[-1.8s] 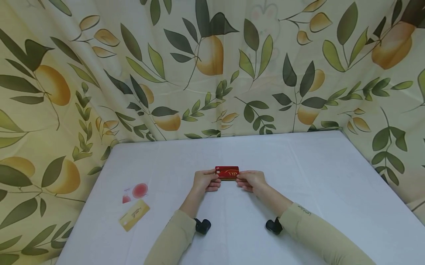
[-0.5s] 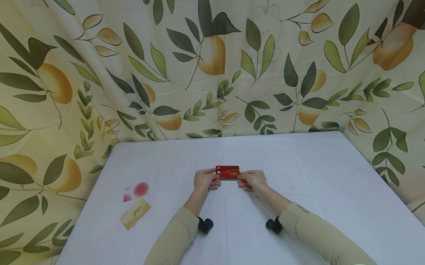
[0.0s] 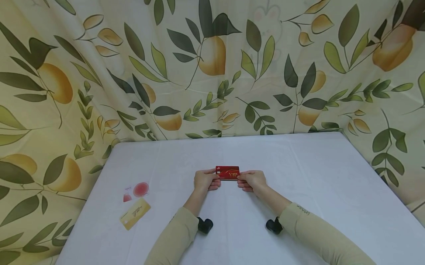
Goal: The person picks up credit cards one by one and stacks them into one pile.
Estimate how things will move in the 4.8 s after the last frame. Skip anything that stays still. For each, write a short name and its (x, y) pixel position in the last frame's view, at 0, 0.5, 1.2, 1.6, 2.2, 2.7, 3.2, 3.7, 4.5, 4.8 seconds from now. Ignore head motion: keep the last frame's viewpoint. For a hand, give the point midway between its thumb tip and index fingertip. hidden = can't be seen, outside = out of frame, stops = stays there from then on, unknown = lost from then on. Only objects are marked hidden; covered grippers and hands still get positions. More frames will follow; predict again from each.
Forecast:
gold VIP card: (135, 214) (135, 214) (135, 214) (135, 214) (135, 214) (135, 214) (135, 213) (139, 211) (144, 206) (145, 205)
left hand: (225, 173) (220, 172) (186, 178) (160, 187) (126, 202) (117, 210) (118, 212) (123, 211) (130, 206) (132, 204)
right hand: (246, 176) (247, 172) (232, 174) (214, 173) (192, 179) (176, 186) (170, 186) (165, 188) (168, 187) (170, 184)

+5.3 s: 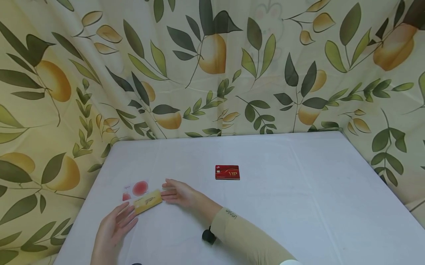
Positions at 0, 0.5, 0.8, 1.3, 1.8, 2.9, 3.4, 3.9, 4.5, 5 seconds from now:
gold VIP card: (147, 202) (151, 200) (152, 199) (156, 194) (162, 184) (184, 171) (199, 169) (214, 168) (226, 169) (228, 170)
left hand: (134, 202) (139, 201) (143, 202) (153, 199) (160, 191) (180, 175) (195, 171) (210, 169) (222, 169) (225, 171)
right hand: (172, 183) (172, 188) (172, 191) (176, 187) (182, 180) (203, 170) (218, 169) (232, 170) (244, 170) (246, 173)

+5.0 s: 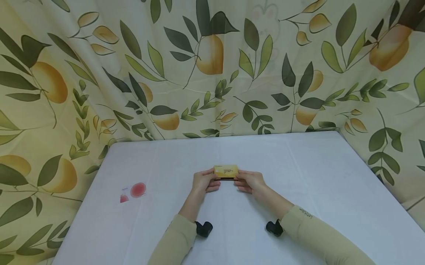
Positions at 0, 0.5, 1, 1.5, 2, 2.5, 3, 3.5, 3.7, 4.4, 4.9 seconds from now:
left hand: (223, 172) (223, 171) (223, 172) (222, 173) (222, 173) (222, 173) (222, 173) (206, 170) (192, 171) (144, 181) (122, 187)
right hand: (244, 173) (243, 173) (243, 174) (243, 174) (243, 174) (243, 174) (244, 174) (241, 168) (233, 169) (204, 170) (186, 174)

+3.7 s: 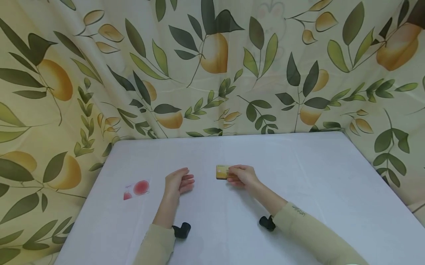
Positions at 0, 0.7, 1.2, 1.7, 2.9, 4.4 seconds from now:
left hand: (195, 169) (148, 179) (126, 185) (119, 189) (125, 189) (130, 187)
right hand: (236, 169) (207, 169) (189, 173) (178, 174) unknown

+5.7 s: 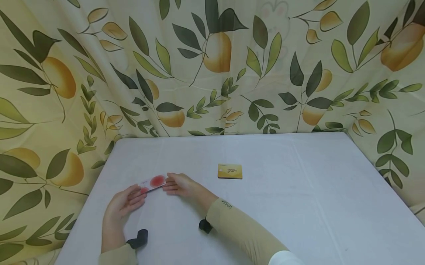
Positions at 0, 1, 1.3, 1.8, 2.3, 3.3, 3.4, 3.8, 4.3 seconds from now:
white card with red circles: (152, 183) (164, 174) (169, 172) (181, 170) (194, 169) (219, 168) (221, 168) (228, 168) (231, 168)
left hand: (147, 185) (161, 179) (166, 177) (176, 174) (190, 172) (217, 169) (219, 169) (226, 168) (230, 171)
right hand: (174, 177) (182, 175) (189, 173) (199, 171) (212, 172) (238, 172) (240, 172) (246, 171) (249, 172)

